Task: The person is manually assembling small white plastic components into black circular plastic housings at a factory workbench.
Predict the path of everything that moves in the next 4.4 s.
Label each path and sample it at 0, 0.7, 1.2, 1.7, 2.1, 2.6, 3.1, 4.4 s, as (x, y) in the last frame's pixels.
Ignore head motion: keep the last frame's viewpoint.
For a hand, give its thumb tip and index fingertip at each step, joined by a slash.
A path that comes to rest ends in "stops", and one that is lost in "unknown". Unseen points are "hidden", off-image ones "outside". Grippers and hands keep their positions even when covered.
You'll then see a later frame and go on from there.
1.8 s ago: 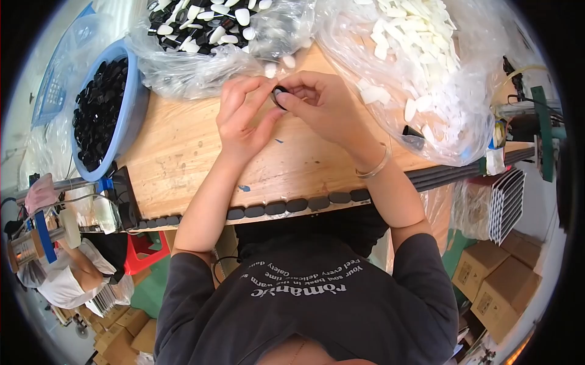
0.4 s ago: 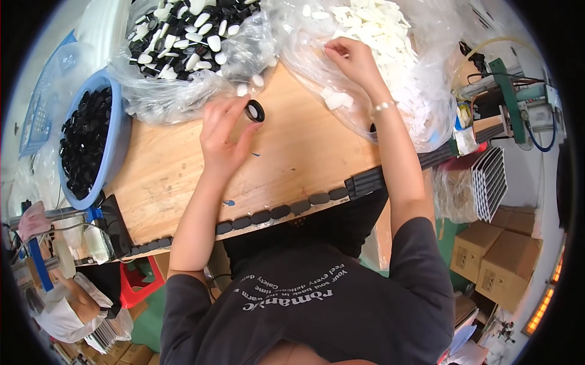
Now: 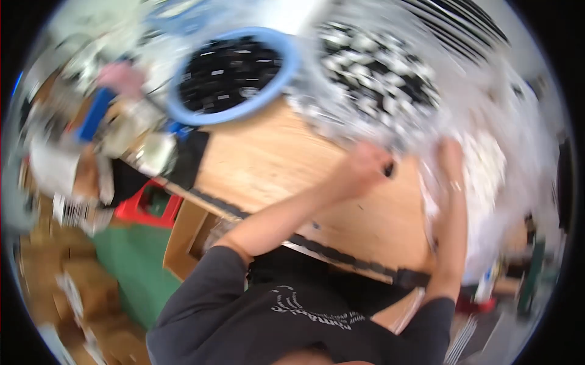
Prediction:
black oval plastic housing: (388, 169) (390, 170) (386, 182) (385, 178) (392, 173) (391, 187) (387, 175) (399, 177)
left hand: (383, 180)/(391, 162) (388, 177)/(384, 168) (383, 186)/(379, 177) (383, 185)/(380, 174) (392, 184)/(390, 172) (390, 194)/(397, 178) (384, 186)/(393, 164) (377, 164)/(377, 165)
right hand: (441, 145)/(441, 148) (394, 169)/(392, 167) (386, 177)/(386, 182) (385, 178)/(387, 176) (396, 170)/(393, 156) (394, 181)/(387, 173) (392, 177)/(384, 171) (400, 182)/(396, 175)

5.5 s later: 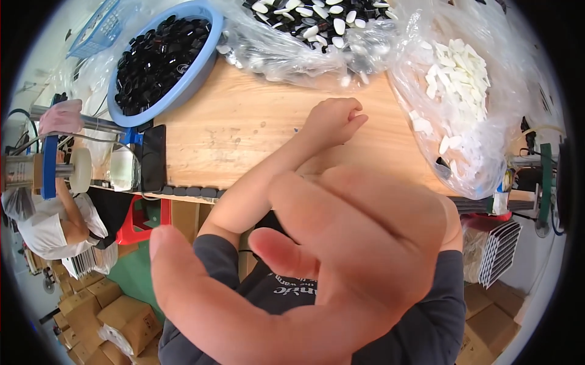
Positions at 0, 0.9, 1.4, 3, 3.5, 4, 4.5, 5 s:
handful of black plastic housings: hidden hidden (170, 45) (306, 103) stops
black oval plastic housing: hidden hidden hidden hidden (341, 108) (359, 110) (363, 111) (359, 106)
white plastic insert: hidden hidden hidden hidden hidden (425, 102) (376, 104) (372, 106)
left hand: (361, 119)/(356, 112) (209, 27)/(202, 23) (181, 35)/(162, 35) (289, 103)/(289, 75) (341, 128)/(344, 123) (358, 120)/(362, 104) (363, 121)/(366, 90) (362, 116)/(364, 87)
right hand: (249, 245)/(225, 234) (372, 148)/(370, 133) (173, 22)/(195, 9) (343, 95)/(336, 75) (421, 109)/(421, 102) (418, 107)/(417, 98) (373, 108)/(376, 96) (369, 110)/(372, 102)

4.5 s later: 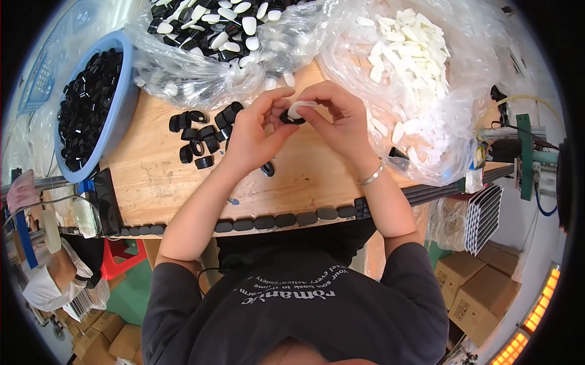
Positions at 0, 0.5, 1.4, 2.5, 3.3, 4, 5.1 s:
black oval plastic housing: (292, 116) (285, 113) (290, 101) (287, 102) (290, 101) (287, 105) (289, 109)
white plastic insert: (303, 108) (298, 111) (303, 102) (294, 100) (296, 99) (276, 108) (291, 109)
left hand: (294, 127)/(291, 92) (291, 123)/(287, 89) (277, 109)/(277, 102) (277, 109)/(277, 105) (278, 106)/(279, 109) (278, 114)/(280, 109) (278, 117)/(279, 112)
right hand: (301, 112)/(300, 99) (297, 116)/(297, 107) (295, 109)/(285, 97) (293, 114)/(303, 98) (294, 111)/(298, 94) (294, 117)/(294, 101) (294, 120)/(295, 108)

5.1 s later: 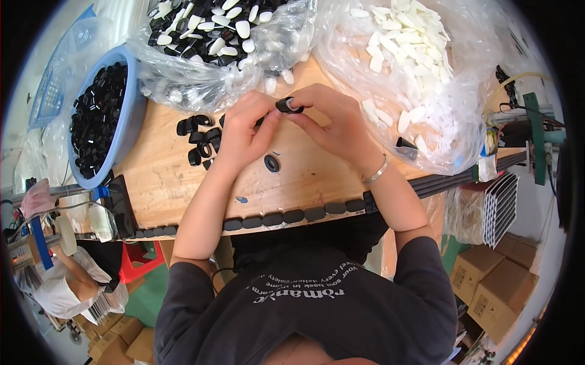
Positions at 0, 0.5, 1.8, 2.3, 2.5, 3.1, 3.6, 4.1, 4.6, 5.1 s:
black oval plastic housing: (288, 105) (288, 107) (287, 104) (286, 100) (285, 103) (291, 114) (276, 101) (270, 96) (287, 108) (271, 101)
white plastic insert: (290, 105) (276, 112) (273, 109) (275, 112) (276, 114) (278, 118) hidden hidden hidden hidden
translucent white plastic insert: hidden hidden hidden hidden hidden hidden (421, 51) (278, 95) (291, 104) (277, 103)
left hand: (278, 114)/(279, 109) (277, 114)/(279, 108) (273, 113)/(277, 106) (284, 114)/(281, 87) (285, 115)/(283, 89) (298, 133)/(287, 99) (287, 123)/(270, 87) (277, 107)/(264, 84) (285, 117)/(283, 94) (276, 111)/(265, 88)
right hand: (293, 115)/(292, 103) (294, 116)/(293, 105) (287, 114)/(297, 91) (284, 113)/(294, 94) (287, 125)/(294, 104) (412, 102)/(413, 104) (414, 53)/(413, 48) (297, 97)/(296, 91) (293, 106)/(295, 102) (287, 109)/(288, 102)

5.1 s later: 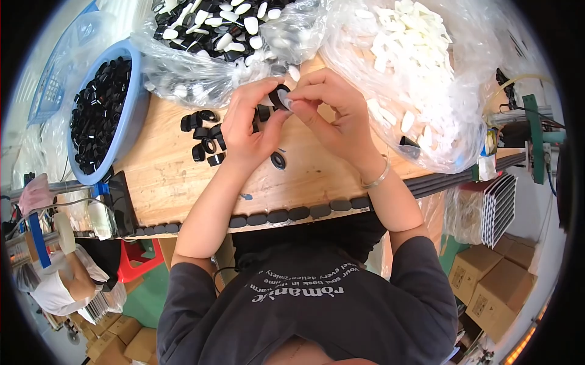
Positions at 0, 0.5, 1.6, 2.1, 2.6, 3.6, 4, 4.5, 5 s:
black oval plastic housing: (280, 97) (286, 101) (290, 105) (287, 95) (279, 89) (277, 91) (285, 96) (276, 92) (277, 94)
white plastic insert: hidden hidden hidden hidden (353, 33) (285, 89) (274, 103) (266, 102) (266, 103)
left hand: (283, 107)/(274, 83) (287, 108)/(280, 86) (292, 112)/(287, 90) (289, 106)/(283, 81) (283, 103)/(273, 75) (283, 104)/(272, 80) (290, 108)/(280, 85) (287, 107)/(270, 82) (280, 105)/(271, 83)
right hand: (296, 105)/(297, 98) (292, 104)/(288, 86) (288, 105)/(287, 95) (291, 97)/(287, 86) (354, 32)/(353, 28) (288, 96)/(287, 84) (292, 97)/(288, 87) (290, 101)/(280, 88) (291, 103)/(278, 87)

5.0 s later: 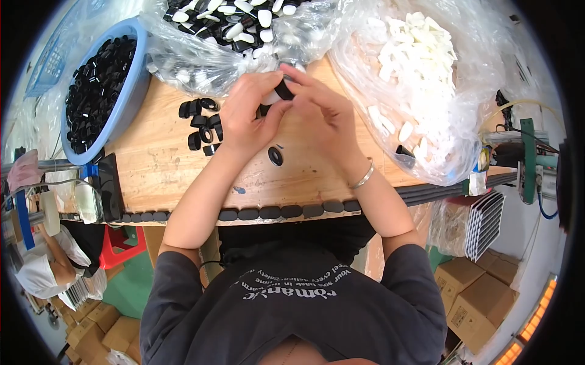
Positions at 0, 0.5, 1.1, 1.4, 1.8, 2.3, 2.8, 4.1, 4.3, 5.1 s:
black oval plastic housing: (284, 89) (298, 89) (305, 92) (320, 76) hidden hidden hidden hidden hidden hidden
white plastic insert: (272, 97) (285, 94) (287, 94) (308, 83) hidden hidden hidden hidden hidden hidden
black oval plastic housing: hidden hidden (288, 103) (288, 103) (292, 101) (287, 91) (283, 93) (298, 80) (297, 80) (294, 84)
white plastic insert: hidden hidden hidden hidden (399, 27) (373, 38) (296, 96) (310, 78) (305, 80) (301, 81)
left hand: (285, 101)/(280, 78) (296, 104)/(295, 76) (283, 93)/(283, 96) (290, 114)/(287, 97) (287, 112)/(284, 106) (290, 99)/(285, 84) (287, 102)/(289, 85) (281, 89)/(280, 87) (281, 89)/(277, 78) (290, 102)/(291, 96)
right hand: (297, 100)/(286, 83) (303, 91)/(294, 82) (308, 96)/(301, 79) (323, 72)/(328, 70) (390, 39)/(396, 32) (368, 48)/(366, 36) (300, 101)/(293, 94) (298, 90)/(300, 73) (302, 86)/(323, 65) (298, 96)/(301, 81)

